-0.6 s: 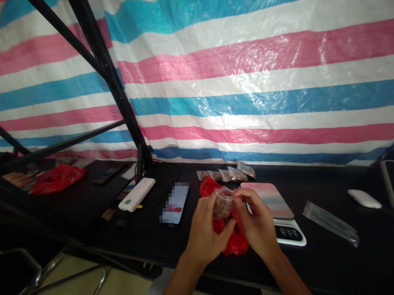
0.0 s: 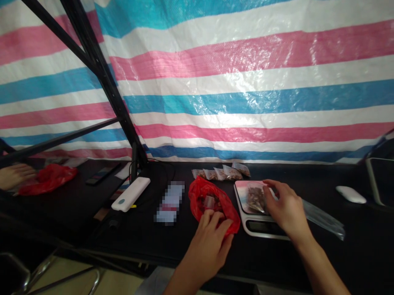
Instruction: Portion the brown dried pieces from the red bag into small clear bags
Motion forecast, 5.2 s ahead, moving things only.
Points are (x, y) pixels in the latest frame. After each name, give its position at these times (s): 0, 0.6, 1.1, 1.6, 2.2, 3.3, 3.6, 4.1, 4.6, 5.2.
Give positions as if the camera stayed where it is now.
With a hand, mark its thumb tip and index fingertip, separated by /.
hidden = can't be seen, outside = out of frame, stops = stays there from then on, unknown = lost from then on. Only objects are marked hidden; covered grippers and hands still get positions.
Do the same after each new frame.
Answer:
small clear zip bag: (255, 198) (257, 198) (256, 196) (254, 196) (234, 196) (246, 193) (254, 195) (256, 196) (253, 195) (221, 199)
left hand: (230, 235)/(237, 224) (234, 217)/(241, 207) (226, 227)/(237, 230) (216, 226)/(226, 229) (225, 235)/(236, 238) (232, 238)/(243, 240) (233, 238)/(244, 240) (234, 238)/(245, 241) (232, 238)/(243, 240) (216, 208)/(215, 192)
right hand: (267, 188)/(263, 182) (280, 185)/(275, 181) (261, 185)/(266, 183) (256, 191)/(258, 184) (242, 197)/(229, 190) (250, 190)/(246, 183) (265, 188)/(259, 182) (276, 187)/(269, 183) (261, 188)/(260, 184) (232, 196)/(230, 195)

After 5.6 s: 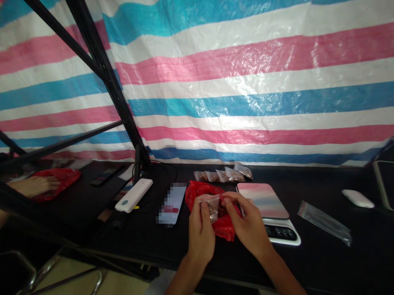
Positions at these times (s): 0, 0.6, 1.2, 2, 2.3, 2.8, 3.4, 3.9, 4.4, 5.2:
small clear zip bag: (211, 206) (199, 210) (198, 211) (214, 209) (216, 210) (213, 210) (214, 211) (212, 209) (259, 173) (253, 176)
small clear zip bag: (325, 222) (325, 222) (325, 222) (325, 222) (325, 222) (325, 222) (325, 222) (325, 222) (325, 222) (308, 208)
left hand: (204, 201)/(212, 198) (196, 200)/(204, 209) (195, 201)/(203, 209) (210, 203)/(217, 200) (212, 203)/(216, 197) (211, 200)/(214, 202) (209, 203)/(211, 208) (203, 203)/(207, 209) (189, 197)/(197, 205) (211, 209)/(219, 217)
right hand: (227, 198)/(223, 195) (230, 193)/(227, 192) (224, 205)/(213, 204) (223, 198)/(220, 202) (221, 198)/(218, 203) (216, 203)/(214, 206) (215, 202)/(214, 208) (218, 199)/(215, 204) (260, 166)/(259, 169) unknown

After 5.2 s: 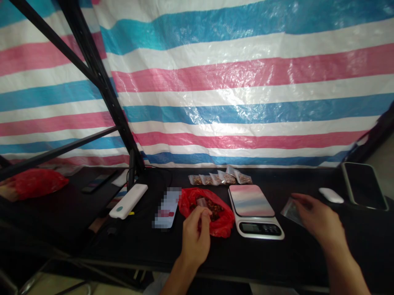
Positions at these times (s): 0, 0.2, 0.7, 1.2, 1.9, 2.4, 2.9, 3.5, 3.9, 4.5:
red plastic bag of dried pieces: (207, 211) (207, 211) (207, 211) (197, 213) (204, 216) (213, 218) (216, 219) (212, 215) (211, 214) (214, 211)
small clear zip bag: (288, 206) (285, 203) (206, 209) (179, 212) (186, 213) (189, 211) (193, 209) (188, 218) (193, 217) (200, 215)
small clear scoop cup: (202, 203) (202, 203) (202, 203) (201, 204) (210, 213) (220, 208) (218, 210) (221, 211) (226, 211) (222, 213)
left hand: (205, 211)/(212, 218) (216, 213)/(225, 218) (207, 205)/(208, 197) (179, 203)/(183, 207) (197, 211)/(189, 204) (201, 212)/(198, 209) (208, 212)/(204, 206) (202, 213)/(189, 213) unknown

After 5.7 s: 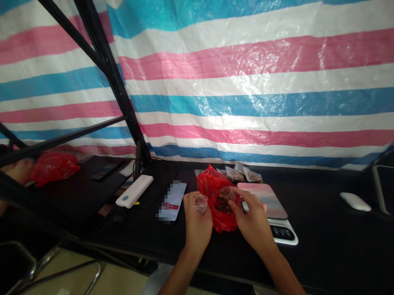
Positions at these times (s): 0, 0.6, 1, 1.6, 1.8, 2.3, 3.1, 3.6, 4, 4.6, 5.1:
small clear zip bag: (200, 204) (211, 209) (207, 208) (208, 208) (203, 208) (218, 226) (196, 210) (192, 206) (205, 213) (191, 207) (196, 207)
small clear scoop cup: (227, 194) (219, 203) (214, 204) (212, 204) (223, 195) (230, 203) (226, 196) (232, 212) (227, 206) (217, 209) (219, 204)
left hand: (205, 201)/(207, 201) (218, 211)/(217, 200) (212, 212)/(210, 193) (213, 212)/(209, 190) (211, 207)/(206, 194) (228, 221)/(219, 204) (207, 214)/(198, 191) (202, 203)/(193, 190) (215, 212)/(207, 193) (206, 201)/(196, 192) (210, 203)/(202, 193)
right hand: (232, 200)/(228, 190) (225, 207)/(216, 196) (226, 210)/(213, 199) (222, 210)/(209, 197) (229, 202)/(220, 190) (238, 209)/(228, 200) (237, 204)/(223, 194) (237, 217)/(230, 211) (234, 212)/(223, 203) (223, 214)/(214, 203) (224, 210)/(215, 198)

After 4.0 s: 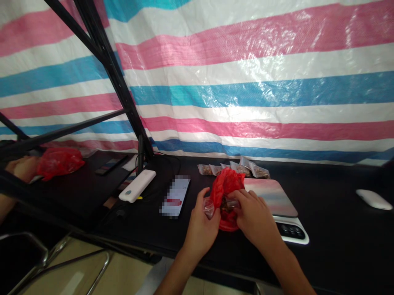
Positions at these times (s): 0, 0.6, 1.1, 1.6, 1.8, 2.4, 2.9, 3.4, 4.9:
red plastic bag of dried pieces: (227, 197) (219, 199) (220, 199) (220, 201) (222, 201) (222, 196) (222, 196) (222, 196) (217, 194)
small clear zip bag: (209, 209) (194, 203) (199, 203) (199, 201) (200, 201) (195, 199) (206, 203) (205, 206) (195, 210)
small clear scoop cup: (231, 202) (222, 205) (223, 200) (223, 203) (224, 199) (222, 195) (214, 201) (210, 202) (226, 197)
left hand: (219, 208)/(211, 189) (210, 198)/(199, 188) (214, 199)/(205, 188) (213, 200)/(203, 186) (215, 200)/(208, 189) (207, 194)/(195, 184) (209, 205)/(207, 186) (213, 205)/(209, 190) (195, 210)/(199, 204)
right hand: (240, 209)/(228, 199) (227, 210)/(218, 199) (229, 206)/(219, 194) (229, 208)/(219, 197) (228, 204)/(220, 194) (228, 201)/(222, 190) (219, 206)/(210, 194) (223, 205)/(210, 193) (234, 200)/(221, 190)

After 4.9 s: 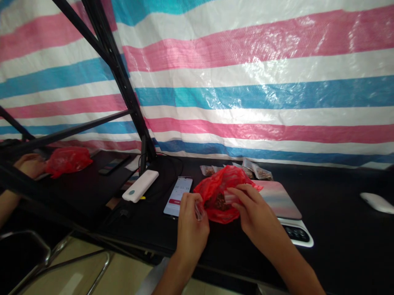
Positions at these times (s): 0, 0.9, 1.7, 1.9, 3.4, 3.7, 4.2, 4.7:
red plastic bag of dried pieces: (223, 194) (228, 202) (229, 203) (229, 203) (231, 193) (231, 193) (231, 193) (223, 196)
small clear zip bag: (199, 211) (207, 205) (202, 202) (201, 201) (203, 199) (208, 203) (211, 203) (203, 207)
small clear scoop cup: (230, 197) (227, 207) (231, 202) (232, 201) (224, 191) (214, 198) (216, 195) (227, 192)
left hand: (199, 210)/(204, 204) (215, 209)/(212, 201) (210, 205)/(207, 198) (209, 204)/(207, 198) (211, 195)/(204, 190) (216, 202)/(213, 191) (217, 200)/(212, 193) (209, 201)/(205, 198)
right hand: (238, 201)/(225, 191) (231, 210)/(224, 204) (234, 205)/(231, 198) (234, 204)/(233, 197) (228, 196)/(224, 186) (225, 204)/(212, 190) (231, 205)/(214, 189) (232, 196)/(225, 186)

